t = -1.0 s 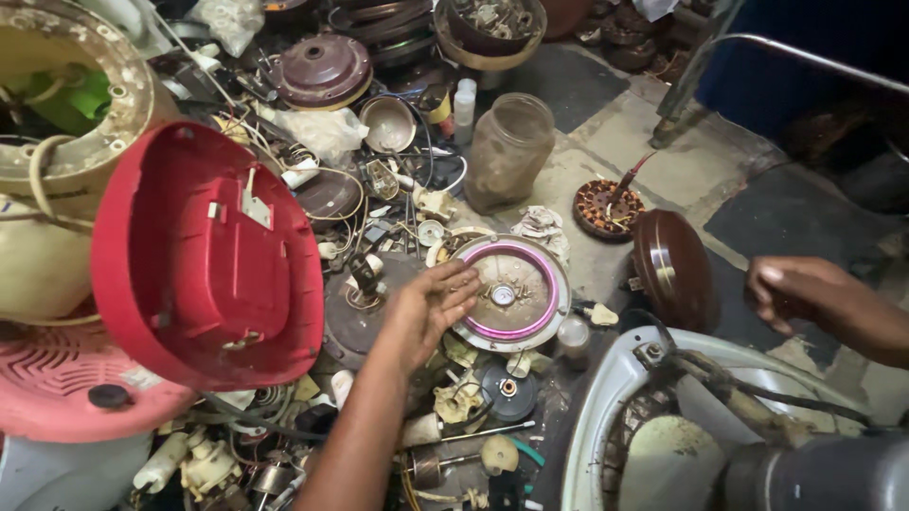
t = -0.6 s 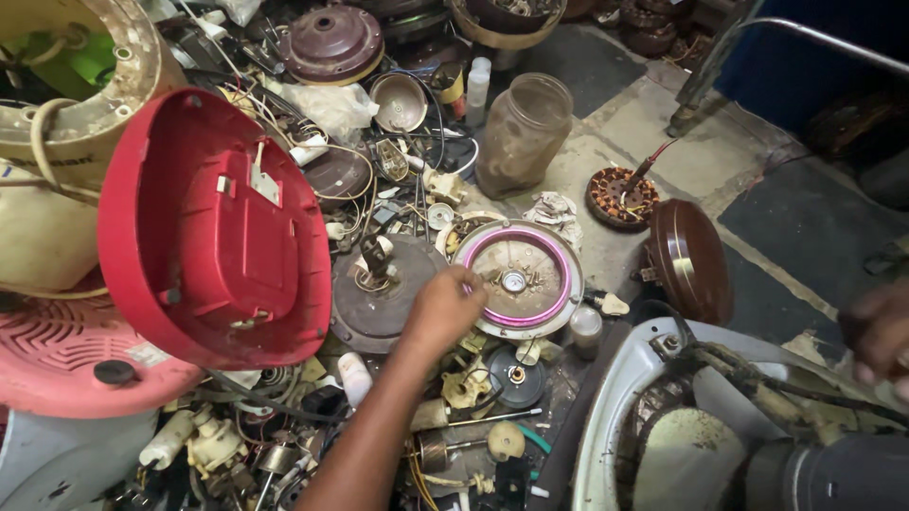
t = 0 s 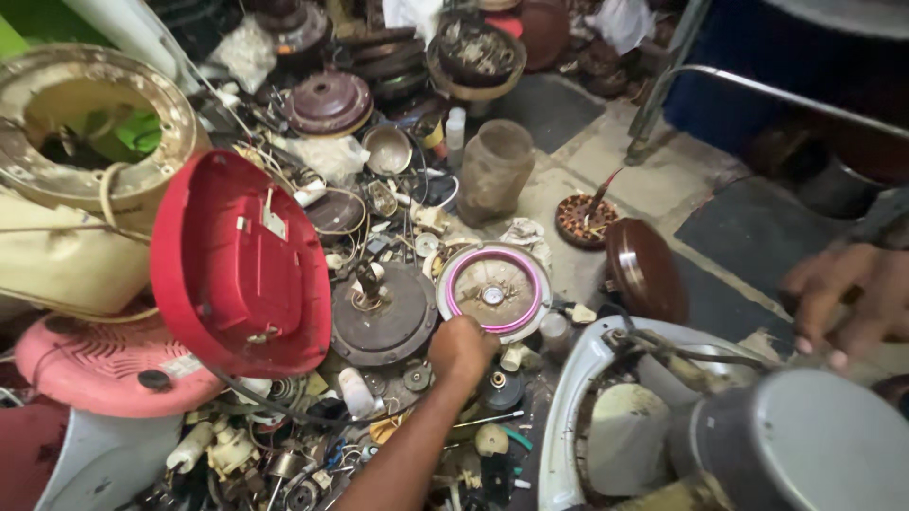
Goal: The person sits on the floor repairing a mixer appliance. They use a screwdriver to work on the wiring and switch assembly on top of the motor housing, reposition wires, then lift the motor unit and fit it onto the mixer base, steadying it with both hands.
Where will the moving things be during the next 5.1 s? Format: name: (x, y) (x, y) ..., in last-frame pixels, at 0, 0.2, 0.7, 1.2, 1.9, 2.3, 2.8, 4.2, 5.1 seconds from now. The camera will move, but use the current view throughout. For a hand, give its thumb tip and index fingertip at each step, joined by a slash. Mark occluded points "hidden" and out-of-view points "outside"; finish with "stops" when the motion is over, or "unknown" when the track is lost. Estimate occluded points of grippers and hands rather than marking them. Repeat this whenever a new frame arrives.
grey motor unit with white fan frame: (717, 433) (717, 433) (717, 433) (717, 433) (717, 433) (689, 441) (679, 389) (687, 422) (696, 432)
yellow-handled screwdriver: hidden hidden hidden hidden outside outside hidden (844, 481) outside
left hand: (493, 336)/(479, 339) (482, 322)/(472, 322) (498, 330)/(479, 328) (481, 311)/(473, 320) outside (702, 474)/(640, 445) (683, 376)/(638, 378) (689, 432)/(629, 414) (695, 438)/(638, 421)
right hand: (861, 346)/(835, 364) (829, 308)/(786, 305) (836, 334)/(743, 324) (782, 302)/(718, 306) outside outside/(804, 481) (781, 390)/(768, 401) (777, 455)/(788, 444) (801, 478)/(825, 475)

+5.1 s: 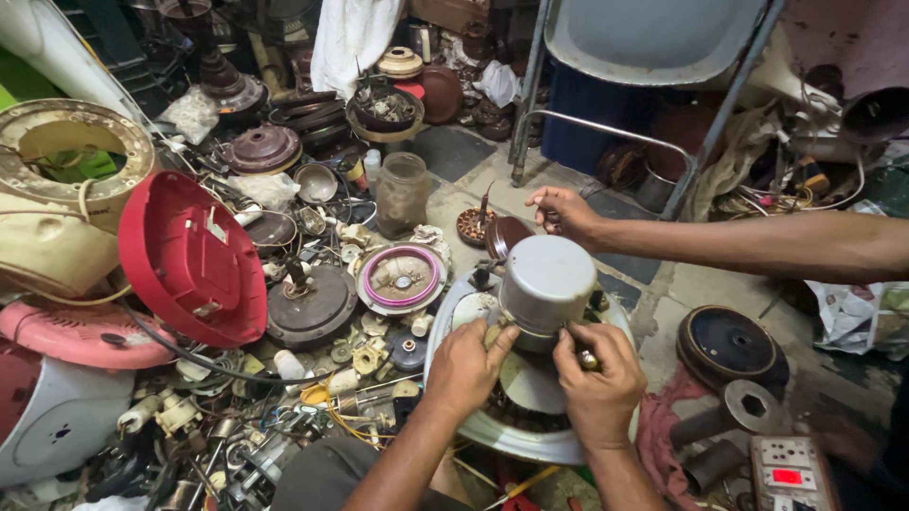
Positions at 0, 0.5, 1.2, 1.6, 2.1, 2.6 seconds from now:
left hand: (515, 330)/(489, 337) (515, 330)/(488, 339) (546, 309)/(490, 239) (559, 316)/(512, 249) stops

